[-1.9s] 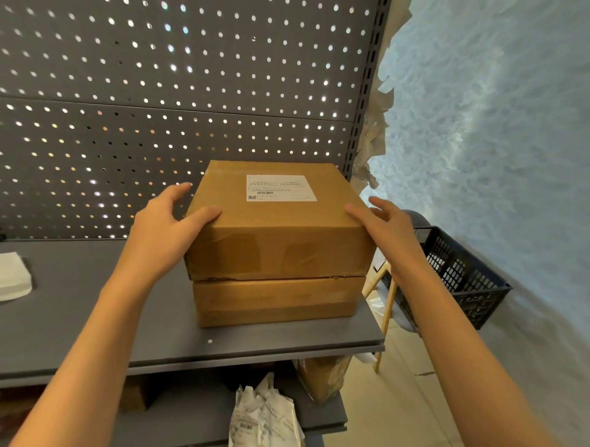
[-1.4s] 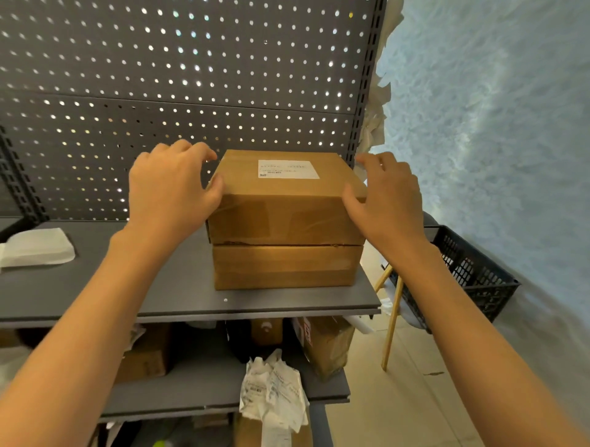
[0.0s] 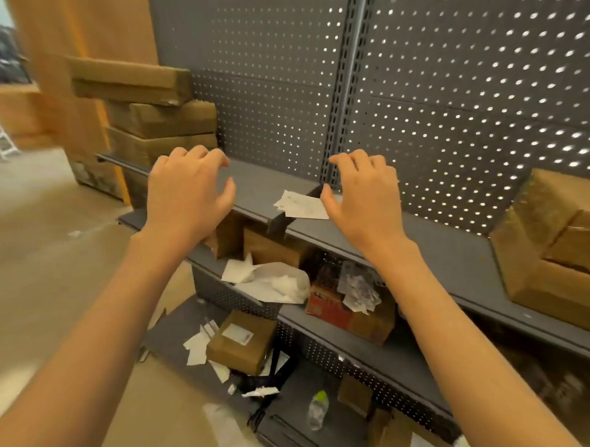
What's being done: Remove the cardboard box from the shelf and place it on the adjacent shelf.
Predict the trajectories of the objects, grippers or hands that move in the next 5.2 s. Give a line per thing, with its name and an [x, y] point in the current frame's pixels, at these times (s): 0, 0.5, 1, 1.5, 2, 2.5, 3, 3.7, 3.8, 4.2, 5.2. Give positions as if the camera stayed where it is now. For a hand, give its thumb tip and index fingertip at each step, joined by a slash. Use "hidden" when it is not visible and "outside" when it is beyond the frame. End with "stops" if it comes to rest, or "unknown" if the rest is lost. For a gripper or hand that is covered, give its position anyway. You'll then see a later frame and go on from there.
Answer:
flat brown cardboard box: [131, 81] [131, 81] [131, 81] [131, 81] [131, 81] [129, 85] [123, 75] [166, 64] [178, 72] [212, 121] [231, 161]
left hand: [231, 173]/[222, 157] [91, 158]/[84, 150] [62, 112]/[57, 106] [60, 67]/[54, 59] [75, 47]/[70, 41] [82, 55]/[86, 61] [73, 47]/[86, 51] [113, 43]/[134, 39] [127, 52]/[146, 47] [165, 98]/[185, 98] [198, 144]/[213, 140]
right hand: [329, 185]/[338, 167] [177, 161]/[186, 144] [137, 122]/[144, 111] [125, 73]/[132, 64] [133, 52]/[148, 50] [149, 61]/[178, 72] [148, 57]/[152, 67] [197, 51]/[204, 58] [208, 60]/[217, 66] [239, 116]/[251, 124] [249, 163]/[265, 166]

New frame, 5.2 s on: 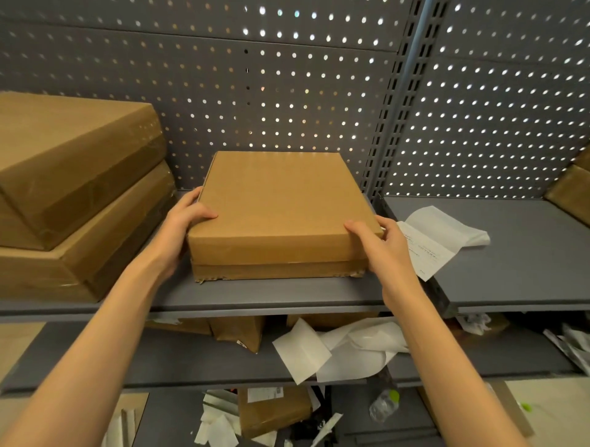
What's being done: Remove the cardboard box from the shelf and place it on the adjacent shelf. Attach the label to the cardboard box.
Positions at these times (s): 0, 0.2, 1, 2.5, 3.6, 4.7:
white printed shipping label: [424, 251] [424, 251] [424, 251] [416, 252] [437, 234] [437, 236]
white backing paper strip: [450, 229] [450, 229] [450, 229] [450, 229] [460, 252] [471, 260]
left hand: [217, 208]/[217, 181] [219, 210]/[216, 182] [307, 173]/[301, 150] [411, 224]/[398, 214] [437, 196]/[431, 185] [443, 190]/[439, 185]
right hand: [350, 217]/[367, 210] [351, 217]/[366, 210] [405, 202]/[416, 181] [426, 227]/[419, 209] [446, 208]/[441, 194] [445, 197]/[439, 202]

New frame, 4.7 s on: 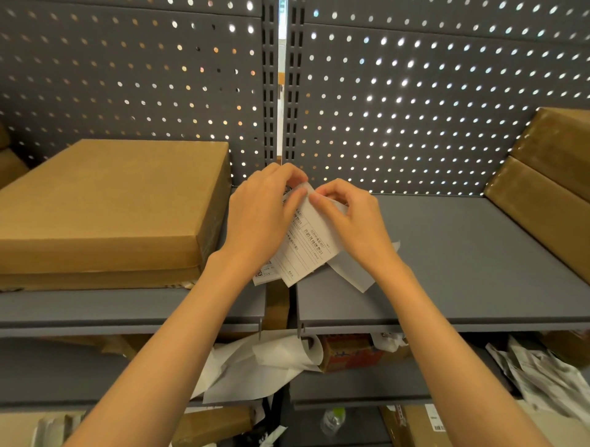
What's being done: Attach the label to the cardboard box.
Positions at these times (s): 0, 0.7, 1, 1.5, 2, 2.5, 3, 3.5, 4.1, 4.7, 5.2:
white printed shipping label: [302, 238] [307, 236] [314, 236] [316, 223] [318, 209] [309, 186] [280, 166] [256, 142] [233, 160] [115, 164] [92, 144]
white backing paper strip: [355, 267] [356, 268] [356, 265] [353, 267] [355, 256] [359, 246] [364, 231] [367, 234] [374, 238] stops
left hand: [305, 183]/[305, 177] [305, 183]/[303, 182] [307, 183]/[306, 184] [307, 174]/[307, 175] [299, 161]/[301, 165] [275, 131]/[277, 136] [247, 123]/[247, 127] [209, 111]/[210, 116] [187, 131]/[190, 132] [49, 145]/[47, 121] [46, 125]/[50, 108]
right hand: [311, 191]/[309, 197] [328, 189]/[312, 194] [333, 193]/[323, 189] [336, 199]/[329, 193] [346, 197]/[338, 193] [352, 200]/[344, 195] [373, 205]/[362, 205] [374, 206]/[364, 210] [287, 148]/[291, 141] [189, 153]/[174, 141] [146, 142]/[139, 128]

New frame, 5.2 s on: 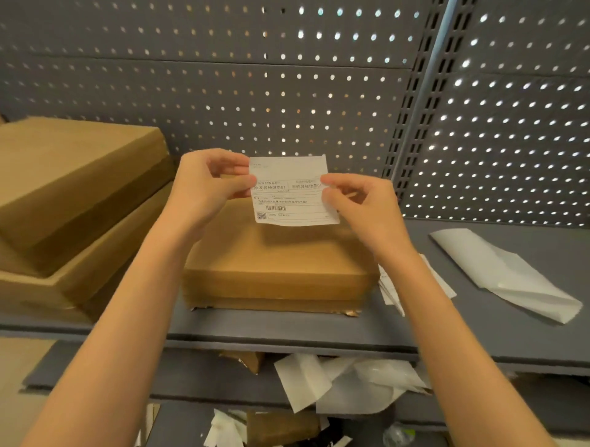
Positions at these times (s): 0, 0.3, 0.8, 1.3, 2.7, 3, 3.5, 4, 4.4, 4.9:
white printed shipping label: [291, 191] [281, 192] [277, 201] [278, 205] [278, 208] stops
left hand: [255, 174]/[253, 159] [249, 183]/[248, 171] [251, 192]/[252, 180] [252, 196]/[254, 183] [255, 199]/[254, 193] [251, 191]/[232, 176] [276, 197]/[284, 177] [268, 200]/[270, 187] [255, 195]/[255, 183] [266, 215]/[267, 195]
right hand: [329, 188]/[320, 175] [316, 190]/[312, 179] [313, 198]/[308, 189] [313, 201]/[307, 194] [315, 201]/[307, 209] [317, 197]/[310, 209] [278, 192]/[278, 180] [301, 197]/[303, 189] [301, 195]/[305, 183] [285, 215]/[290, 201]

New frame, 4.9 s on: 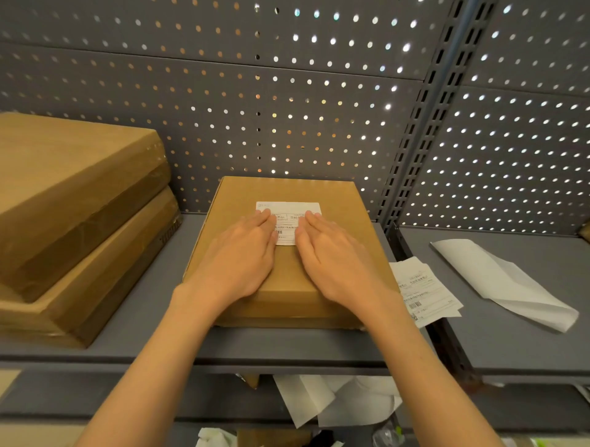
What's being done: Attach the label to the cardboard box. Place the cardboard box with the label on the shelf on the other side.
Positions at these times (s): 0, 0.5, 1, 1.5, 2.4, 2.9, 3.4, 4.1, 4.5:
flat brown cardboard box: [288, 253] [288, 253] [288, 253] [288, 253] [288, 253] [288, 253] [288, 253] [291, 259] [291, 234]
white printed shipping label: [288, 222] [288, 222] [288, 222] [288, 222] [288, 222] [288, 222] [288, 222] [293, 229] [294, 205]
left hand: [276, 229]/[275, 206] [270, 228]/[268, 200] [286, 247]/[280, 217] [254, 251]/[250, 218] [284, 220]/[284, 198] [264, 216]/[257, 199] [234, 216]/[212, 199] [227, 249]/[229, 250] [210, 230]/[215, 209]
right hand: [298, 230]/[299, 213] [308, 229]/[308, 207] [293, 250]/[296, 224] [329, 250]/[328, 226] [284, 218]/[283, 201] [316, 216]/[319, 198] [354, 220]/[366, 201] [352, 255]/[350, 236] [362, 248]/[369, 214]

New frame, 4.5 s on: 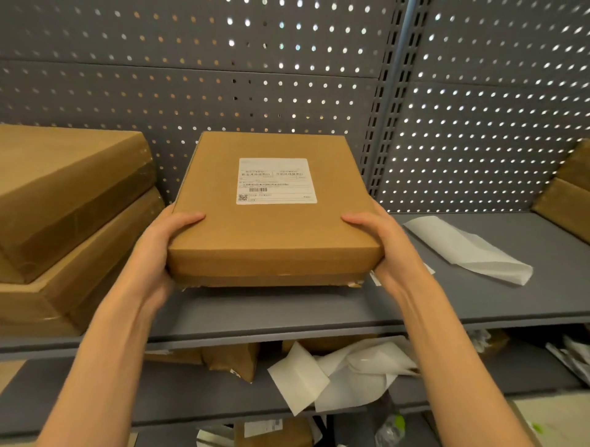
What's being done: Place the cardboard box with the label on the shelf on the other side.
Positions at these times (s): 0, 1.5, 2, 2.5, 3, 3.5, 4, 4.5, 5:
flat brown cardboard box: [275, 210] outside outside outside outside outside outside outside outside
white printed shipping label: [276, 181] outside outside outside outside outside outside outside outside
left hand: [201, 206]/[205, 190] outside outside outside outside outside outside outside outside
right hand: [338, 215]/[344, 189] outside outside outside outside outside outside outside outside

